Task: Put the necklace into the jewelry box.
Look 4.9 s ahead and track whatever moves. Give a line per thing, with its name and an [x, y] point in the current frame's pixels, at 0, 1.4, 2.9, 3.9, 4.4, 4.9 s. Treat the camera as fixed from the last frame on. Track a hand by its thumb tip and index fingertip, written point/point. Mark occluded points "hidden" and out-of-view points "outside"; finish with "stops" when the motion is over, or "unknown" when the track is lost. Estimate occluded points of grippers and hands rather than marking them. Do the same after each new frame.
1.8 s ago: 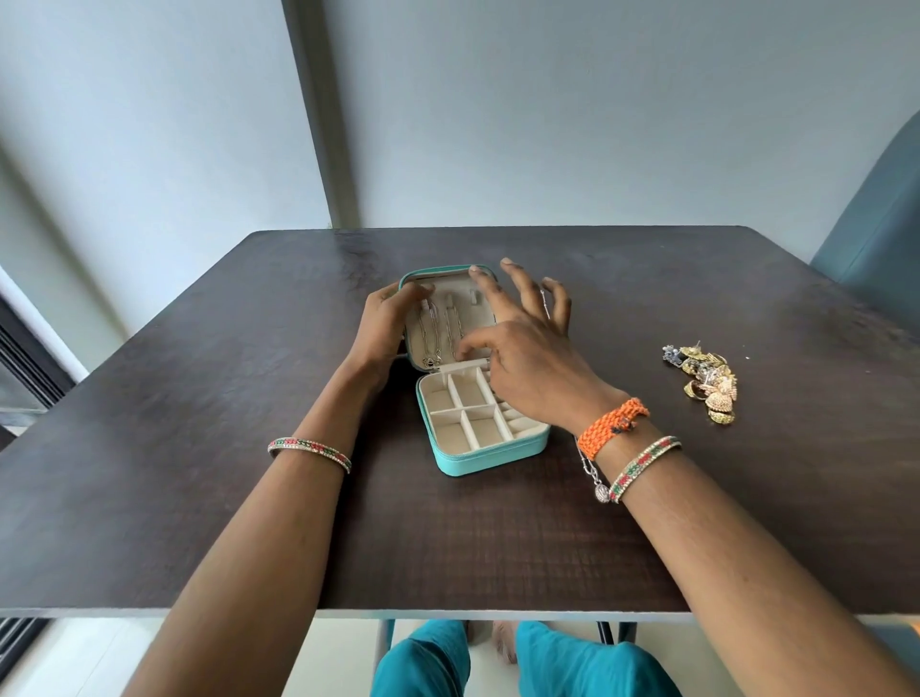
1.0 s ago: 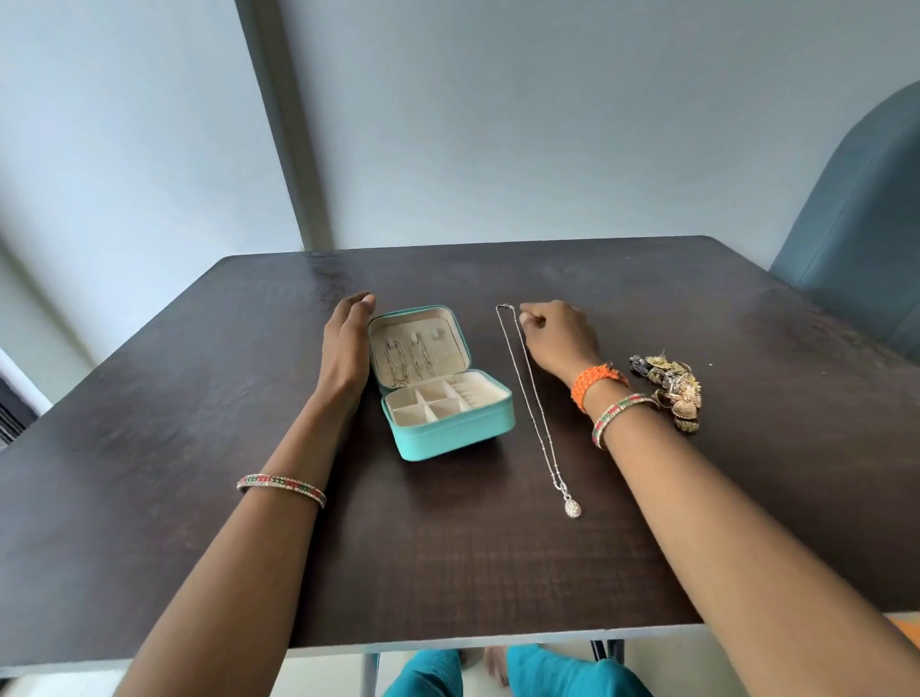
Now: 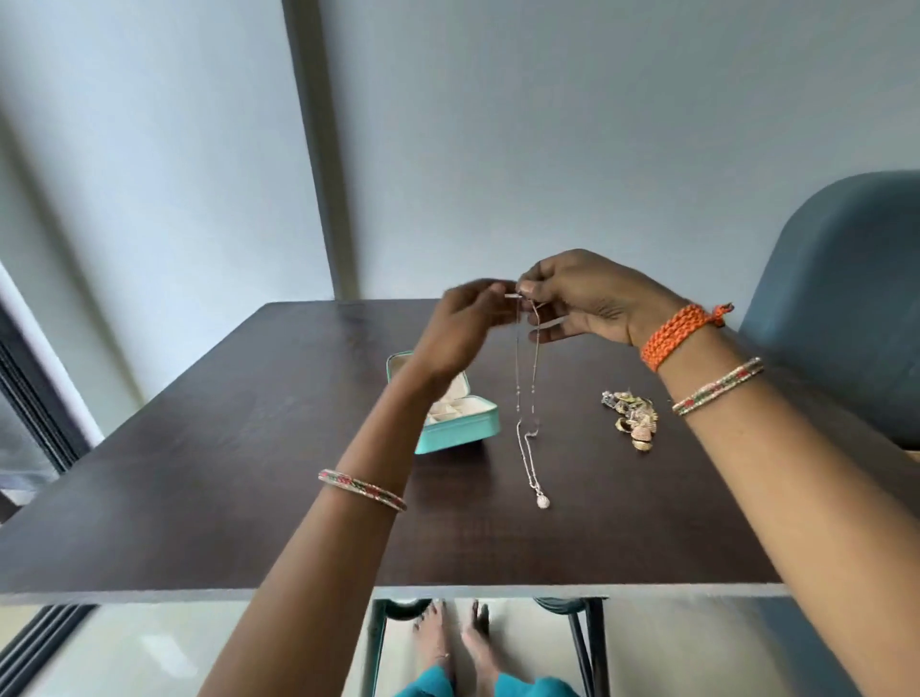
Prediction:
silver pendant necklace: [528, 402] [581, 495] [486, 345] [487, 371] [509, 376] [486, 423]
left hand: [498, 291]/[521, 294] [485, 271]/[489, 297] [411, 263]/[449, 243] [416, 294]/[418, 310] [412, 304]/[420, 312] [467, 319]/[498, 321]
right hand: [521, 291]/[518, 292] [520, 235]/[500, 241] [499, 357]/[501, 357] [539, 353]/[532, 354] [599, 332]/[610, 331] [490, 402]/[453, 411]

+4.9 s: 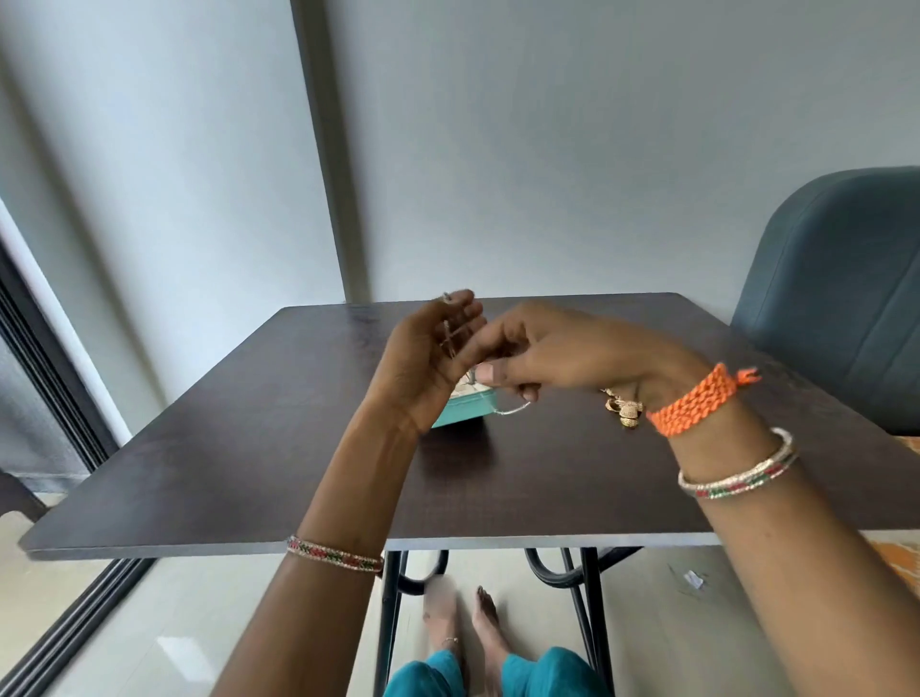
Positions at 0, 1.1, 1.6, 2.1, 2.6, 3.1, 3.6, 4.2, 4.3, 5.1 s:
silver pendant necklace: [474, 366] [481, 358] [485, 359] [462, 353] [477, 363] [471, 362] [471, 362] [494, 387] [505, 387] [494, 394]
left hand: [465, 305]/[489, 305] [465, 281]/[478, 299] [464, 318]/[487, 312] [441, 301]/[452, 315] [445, 303]/[462, 312] [456, 309]/[451, 323] [414, 320]/[422, 328] [483, 343]/[499, 350] [478, 329]/[491, 342] [496, 344]/[510, 349]
right hand: [484, 371]/[454, 379] [488, 332]/[482, 337] [489, 371]/[473, 354] [487, 371]/[491, 378] [475, 374]/[469, 374] [500, 368]/[487, 375] [538, 348]/[545, 353] [490, 355]/[478, 357] [480, 347]/[473, 346] [505, 361]/[491, 363]

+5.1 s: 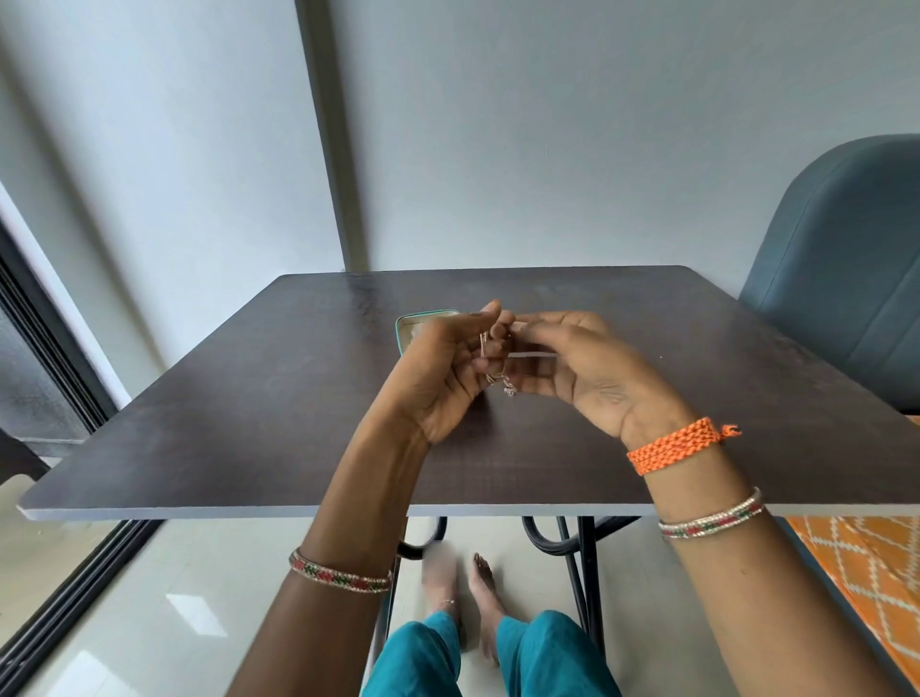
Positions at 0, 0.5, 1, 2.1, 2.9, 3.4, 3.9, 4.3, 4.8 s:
turquoise jewelry box: [417, 332] [417, 332] [417, 332] [417, 332] [417, 332] [434, 329] [424, 316] [423, 314] [418, 311]
silver pendant necklace: [496, 361] [478, 344] [477, 381] [463, 334] [452, 290] [445, 299] [448, 312] [450, 318] [457, 323]
left hand: [500, 309]/[514, 315] [490, 295]/[499, 310] [462, 327]/[457, 348] [454, 278]/[466, 310] [369, 298]/[366, 305] [409, 318]/[399, 307] [410, 301]/[400, 282] stops
right hand: [508, 327]/[494, 329] [487, 345]/[487, 358] [482, 385]/[490, 391] [463, 296]/[462, 297] [449, 266]/[451, 280] [447, 282]/[446, 288] [449, 287]/[443, 288] [450, 297]/[444, 293] [463, 301]/[457, 293]

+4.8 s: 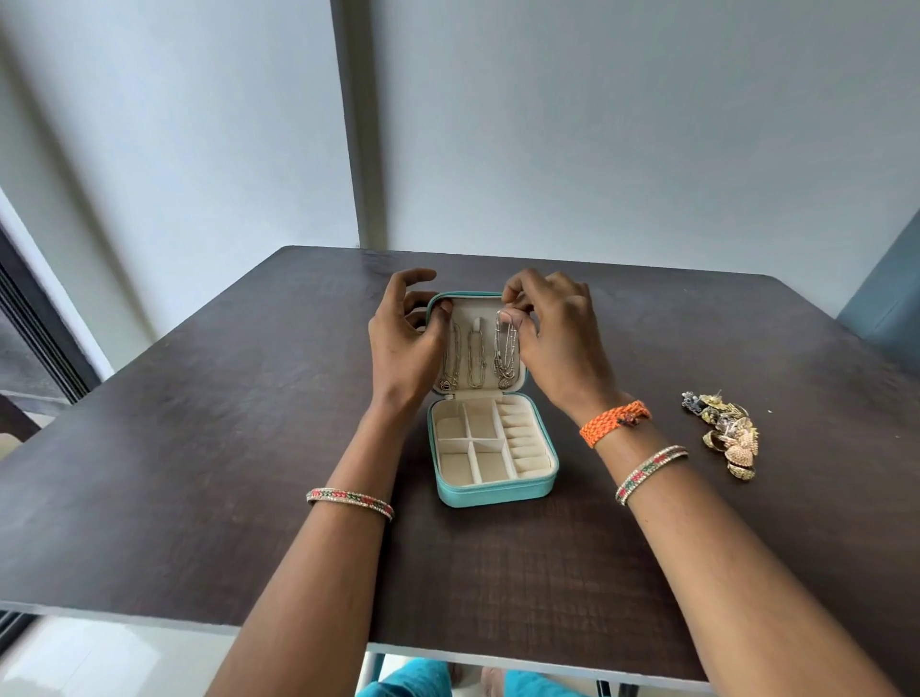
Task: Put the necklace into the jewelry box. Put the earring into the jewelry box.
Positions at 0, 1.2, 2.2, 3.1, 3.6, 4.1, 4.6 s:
silver pendant necklace: [506, 349] [504, 349] [486, 349] [516, 368] stops
left hand: [441, 304]/[435, 277] [442, 305]/[440, 282] [418, 308]/[409, 293] [455, 310]/[459, 355] [459, 328]/[445, 309] [598, 301]/[619, 293] [674, 391]/[685, 382]
right hand: [513, 315]/[508, 304] [507, 313]/[513, 315] [535, 351]/[487, 352] [547, 300]/[551, 354] [541, 315]/[536, 340] [768, 356]/[743, 366] [790, 397]/[756, 397]

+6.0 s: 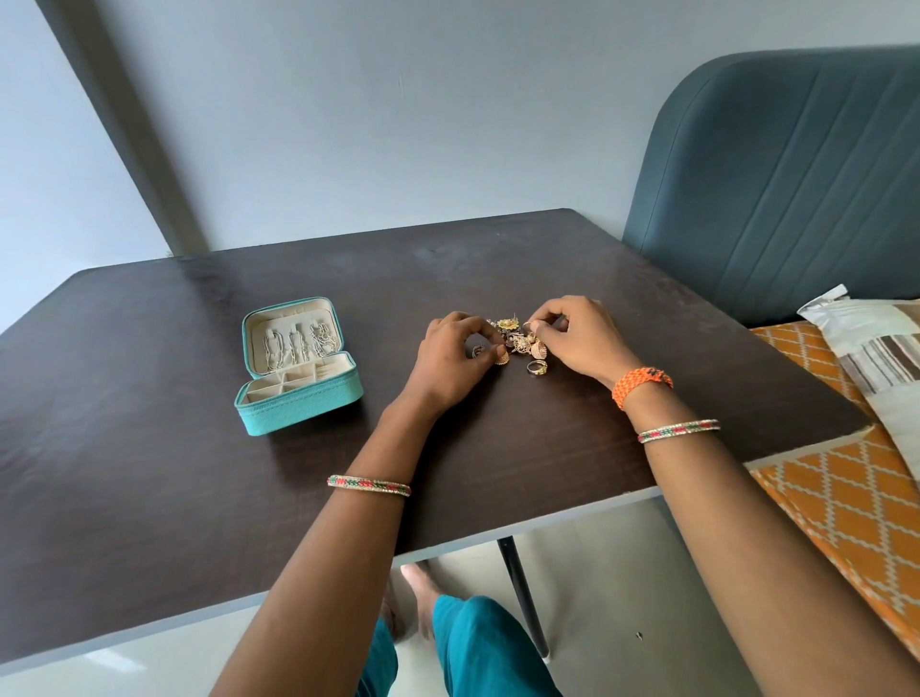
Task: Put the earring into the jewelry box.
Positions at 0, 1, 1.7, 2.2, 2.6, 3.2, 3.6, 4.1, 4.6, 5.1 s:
turquoise jewelry box: [298, 369] [298, 369] [298, 369] [298, 369] [297, 378] [295, 376] [296, 375] [297, 375] [295, 375] [279, 377]
gold ring-shaped earring: [538, 348] [502, 303] [370, 294] [335, 341] [329, 371] [328, 364] [322, 370] [328, 377] stops
left hand: [501, 349]/[500, 346] [480, 305]/[482, 306] [369, 307]/[376, 287] [236, 378]/[244, 313] [247, 422]/[263, 353] [242, 421]/[278, 384] [244, 418]/[280, 382] [245, 413]/[282, 382] [242, 412]/[279, 381] [321, 390]/[355, 346]
right hand: [531, 323]/[527, 328] [498, 314]/[500, 295] [357, 313]/[358, 284] [337, 354]/[333, 337] [335, 385]/[331, 368] [330, 373]/[334, 361] [320, 374]/[322, 362] [364, 358]/[329, 372] [420, 312]/[366, 291] [576, 367]/[533, 353]

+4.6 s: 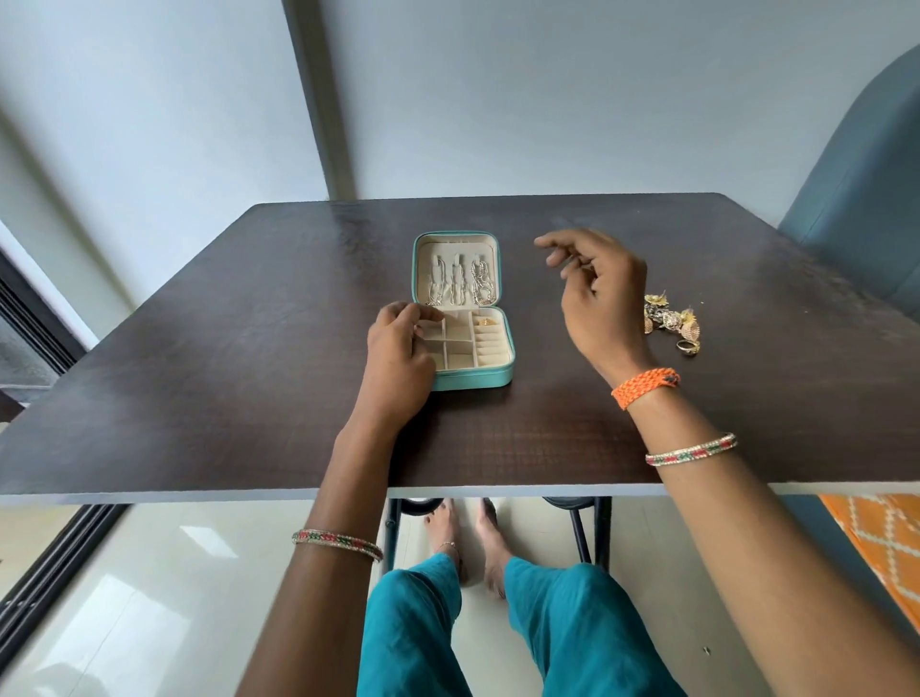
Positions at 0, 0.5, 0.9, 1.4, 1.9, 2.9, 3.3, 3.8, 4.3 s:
gold ring-shaped earring: [687, 346] [687, 346] [688, 346] [645, 304] [505, 294] [490, 331] stops
left hand: [408, 338]/[440, 317] [491, 328]/[526, 292] [595, 339]/[619, 327] [633, 307]/[643, 306] [413, 307]/[409, 288] [424, 347]/[424, 311] [424, 346]/[423, 309] [450, 345]/[443, 326] [478, 349]/[471, 346]
right hand: [590, 270]/[543, 243] [735, 351]/[691, 330] [703, 349]/[687, 344] [643, 312]/[643, 309] [508, 302]/[509, 293] [507, 326]/[502, 332] [517, 326]/[488, 319] [659, 315]/[613, 305] [620, 313]/[631, 316]

